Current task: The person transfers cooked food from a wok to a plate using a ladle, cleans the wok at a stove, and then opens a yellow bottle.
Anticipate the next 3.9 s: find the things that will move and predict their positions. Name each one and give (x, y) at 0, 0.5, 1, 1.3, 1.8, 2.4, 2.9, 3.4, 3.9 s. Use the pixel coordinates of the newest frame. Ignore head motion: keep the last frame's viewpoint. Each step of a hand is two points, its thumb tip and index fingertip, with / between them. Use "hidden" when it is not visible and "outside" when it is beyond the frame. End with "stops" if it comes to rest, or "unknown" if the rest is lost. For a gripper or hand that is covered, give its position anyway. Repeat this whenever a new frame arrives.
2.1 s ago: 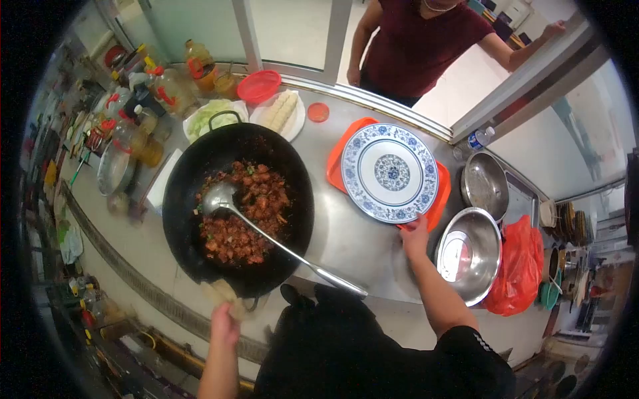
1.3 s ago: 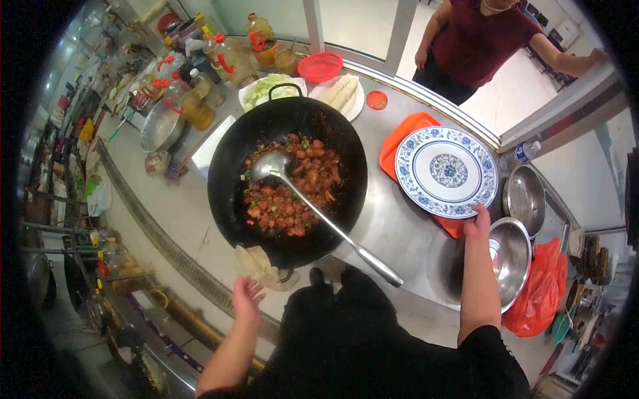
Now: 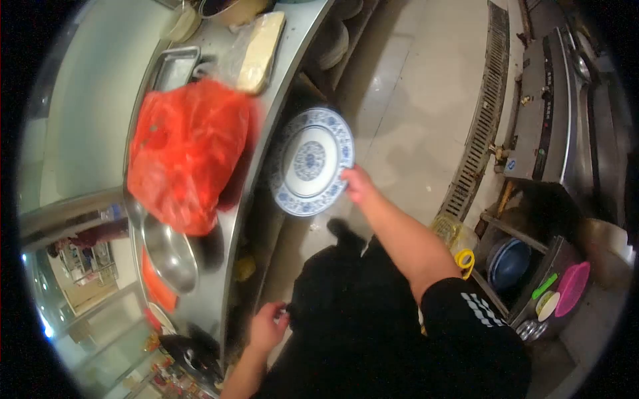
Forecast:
plain white plate: hidden hidden hidden outside outside (331, 20) (157, 290) (169, 273) (169, 273)
long steel ladle: (342, 255) (342, 255) (342, 255) (342, 255) (342, 255) (342, 255) (342, 255) (342, 255) (179, 355)
left hand: (288, 316)/(284, 306) (266, 218)/(262, 211) (361, 8)/outside outside outside (357, 254)/(339, 246) (267, 398)/(266, 397) (226, 393)/(227, 387) (217, 391)/(215, 388)
right hand: (340, 175)/(335, 162) (297, 109)/(293, 109) (345, 57)/(342, 62) outside outside outside (159, 307)/(159, 302) (185, 366)/(187, 355) (191, 367)/(185, 360)

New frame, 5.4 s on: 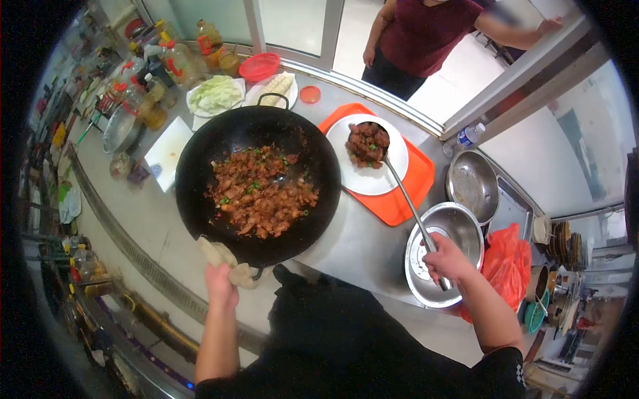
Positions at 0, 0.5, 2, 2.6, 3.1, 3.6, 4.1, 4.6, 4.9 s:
black wok: (258, 187) (256, 195) (256, 194) (262, 194) (256, 197) (253, 200) (250, 206) (248, 205) (253, 199)
long steel ladle: (403, 192) (414, 186) (342, 221) (412, 189) (408, 186) (344, 190) (283, 264) (305, 254) (408, 202)
beige cloth: (225, 260) (219, 268) (216, 266) (214, 263) (208, 265) (202, 266) (204, 273) (201, 274) (208, 270)
left hand: (229, 266)/(225, 249) (223, 275)/(218, 255) (221, 273)/(217, 257) (215, 271)/(212, 252) (209, 274)/(205, 255) (208, 274)/(203, 255) (209, 281)/(202, 260) (204, 280)/(201, 263) (208, 275)/(204, 258)
right hand: (428, 259)/(423, 245) (429, 253)/(435, 237) (398, 305)/(374, 271) (423, 252)/(427, 223) (421, 260)/(426, 226) (381, 278)/(374, 236) (331, 335)/(309, 299) (362, 327)/(336, 291) (438, 287)/(430, 248)

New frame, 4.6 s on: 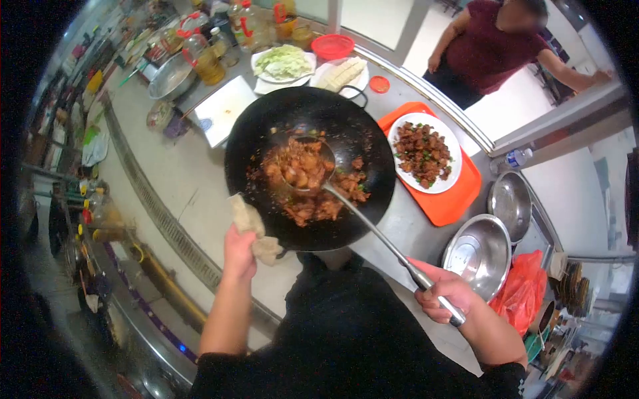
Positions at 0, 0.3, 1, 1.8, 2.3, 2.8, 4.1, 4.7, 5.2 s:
black wok: (310, 170) (323, 164) (324, 161) (321, 162) (308, 168) (297, 171) (335, 151) (431, 225) (441, 256)
long steel ladle: (369, 224) (473, 194) (474, 185) (477, 187) (417, 177) (354, 231) (442, 254) (567, 328) (569, 348)
beige cloth: (253, 228) (262, 225) (263, 223) (259, 222) (255, 230) (263, 241) (273, 221) (349, 275) (409, 311)
left hand: (255, 235)/(254, 216) (261, 230)/(260, 212) (263, 230)/(262, 210) (260, 228)/(259, 208) (260, 238)/(255, 216) (271, 251)/(261, 229) (274, 223)/(278, 210) (410, 268)/(406, 255) (424, 295)/(420, 280)
right hand: (430, 299)/(406, 262) (490, 273)/(485, 238) (476, 248)/(485, 217) (480, 256)/(488, 224) (453, 270)/(456, 228) (398, 302)/(388, 264) (456, 338)/(445, 292) (551, 364)/(554, 341) (558, 371)/(561, 359)

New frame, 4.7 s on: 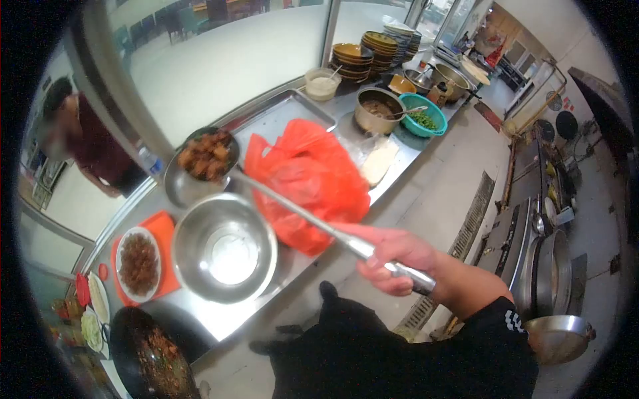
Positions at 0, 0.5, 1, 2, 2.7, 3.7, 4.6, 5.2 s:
black wok: (152, 357) (167, 365) (176, 364) (180, 398) outside outside (171, 392) (172, 390)
long steel ladle: (295, 207) (444, 107) (422, 83) (173, 379) (179, 390) outside (141, 331) (145, 303)
beige cloth: outside (214, 396) (228, 393) outside outside outside stops
left hand: (176, 385)/(174, 377) (195, 387)/(191, 379) (215, 398)/(212, 391) outside outside outside stops
right hand: (373, 265)/(333, 229) (480, 133)/(461, 122) (468, 104)/(448, 97) (223, 394)/(198, 383) outside/(195, 394) outside (174, 358)/(159, 331) (185, 322)/(163, 305)

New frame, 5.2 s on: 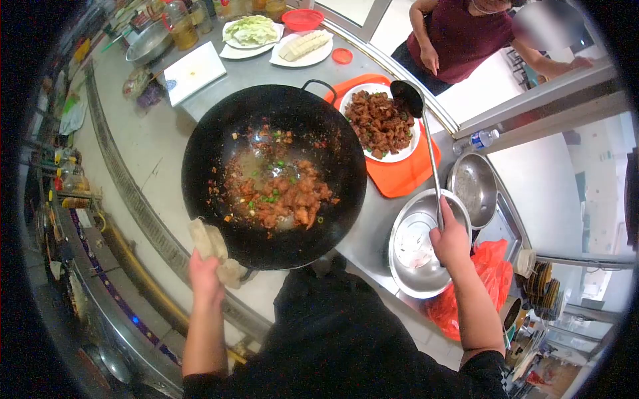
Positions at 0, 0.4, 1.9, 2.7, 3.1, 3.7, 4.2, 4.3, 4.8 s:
black wok: (274, 178) (269, 182) (266, 198) (271, 187) (273, 186) (265, 194) (259, 198) stops
long steel ladle: (433, 165) (437, 151) (335, 291) (427, 178) (433, 165) (357, 195) (348, 228) (339, 199) (333, 200)
beige cloth: (214, 250) (216, 255) (243, 276) (231, 265) (231, 265) (229, 270) (225, 270) (229, 272) (231, 275)
left hand: (217, 260)/(213, 237) (219, 263)/(213, 240) (250, 286)/(239, 265) (238, 276)/(228, 253) (239, 276)/(229, 254) (235, 279)/(226, 256) (231, 278)/(221, 255) (235, 281)/(225, 259) (239, 284)/(228, 263)
right hand: (438, 233)/(445, 199) (449, 235)/(453, 200) (386, 372)/(374, 331) (440, 257)/(445, 217) (440, 236)/(448, 201) (407, 290)/(400, 252) (420, 303)/(403, 275) (392, 290)/(384, 256) (366, 285)/(362, 247)

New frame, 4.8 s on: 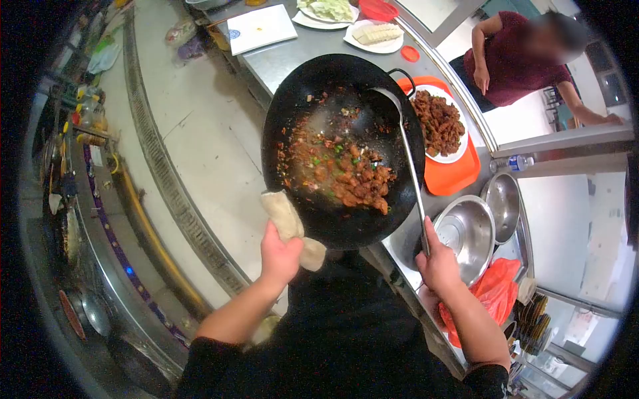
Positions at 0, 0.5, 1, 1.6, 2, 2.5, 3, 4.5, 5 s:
long steel ladle: (411, 170) (382, 233) (484, 165) (496, 157) (434, 163) (407, 193) (418, 188) (420, 199) (450, 184)
beige cloth: (290, 226) (300, 230) (280, 218) (277, 215) (285, 222) (278, 219) (292, 227) (275, 219) (271, 211)
left hand: (296, 237)/(288, 212) (309, 244)/(297, 216) (287, 228)/(278, 201) (283, 228)/(276, 199) (294, 235)/(284, 205) (285, 233)/(277, 203) (300, 240)/(290, 210) (282, 231)/(275, 201) (274, 225)/(270, 196)
right hand: (426, 259)/(431, 220) (441, 335)/(423, 283) (491, 261)/(498, 219) (493, 241)/(506, 208) (458, 261)/(464, 221) (475, 261)/(459, 236) (467, 265)/(459, 229) (439, 290)/(438, 245) (481, 277)/(469, 235)

